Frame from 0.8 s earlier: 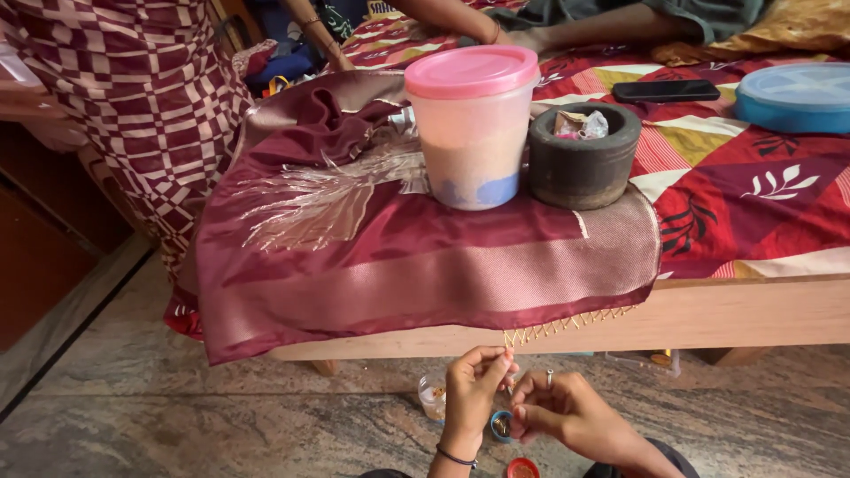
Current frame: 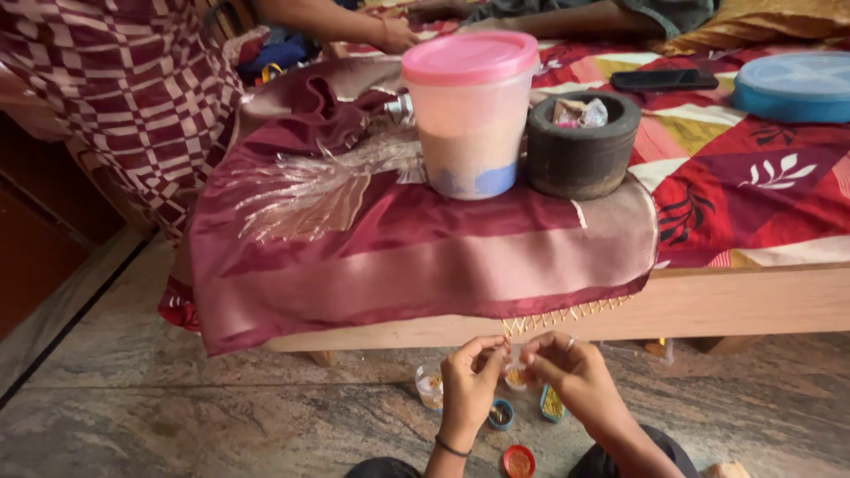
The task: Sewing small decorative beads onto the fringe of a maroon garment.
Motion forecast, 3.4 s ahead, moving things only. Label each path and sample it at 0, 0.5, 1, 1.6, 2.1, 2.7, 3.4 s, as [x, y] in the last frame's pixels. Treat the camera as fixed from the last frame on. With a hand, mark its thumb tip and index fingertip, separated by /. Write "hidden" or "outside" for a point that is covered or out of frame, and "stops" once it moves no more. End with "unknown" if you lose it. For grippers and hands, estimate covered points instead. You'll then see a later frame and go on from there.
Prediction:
thin sewing needle with thread: [515, 353] [505, 340] [502, 343] [499, 342] [504, 330] [571, 276] [541, 255]
left hand: [503, 348]/[506, 342] [495, 342]/[499, 333] [496, 343]/[499, 334] [496, 341]/[499, 331] [492, 339]/[499, 325] [485, 325]/[490, 323] [475, 317]/[478, 317]
right hand: [527, 362]/[524, 362] [515, 355]/[514, 350] [512, 354]/[509, 347] [510, 352]/[508, 347] [508, 333]/[511, 315] [597, 266]/[600, 267] [558, 247]/[558, 251]

